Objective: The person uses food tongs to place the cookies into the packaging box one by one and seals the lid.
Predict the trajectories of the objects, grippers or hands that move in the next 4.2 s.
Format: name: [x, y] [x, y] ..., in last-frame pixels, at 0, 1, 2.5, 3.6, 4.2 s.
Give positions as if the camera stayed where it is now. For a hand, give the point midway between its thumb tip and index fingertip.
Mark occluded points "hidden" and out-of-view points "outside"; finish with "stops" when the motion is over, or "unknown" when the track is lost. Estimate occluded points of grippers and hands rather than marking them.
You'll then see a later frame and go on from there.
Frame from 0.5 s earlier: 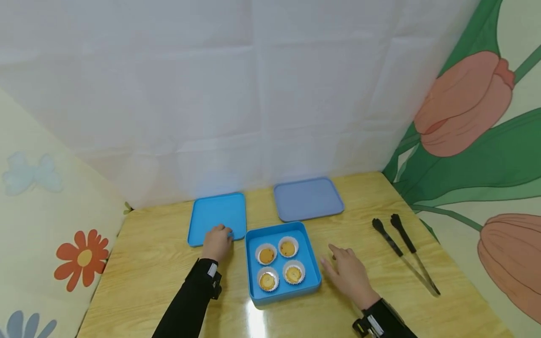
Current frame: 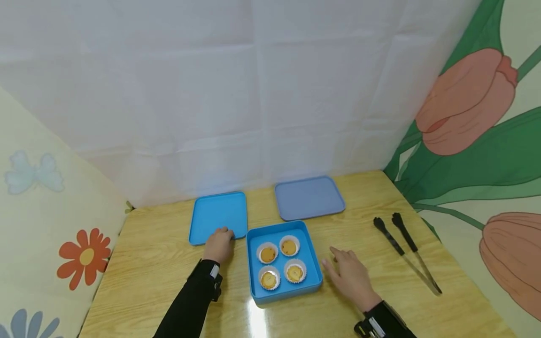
blue square box lid: [219, 217] [229, 201] [270, 234] [282, 254] [282, 256]
left hand: [223, 240] [213, 216] [226, 218] [240, 246] [241, 246]
right hand: [320, 256] [309, 257] [298, 228] [306, 246] [307, 250]

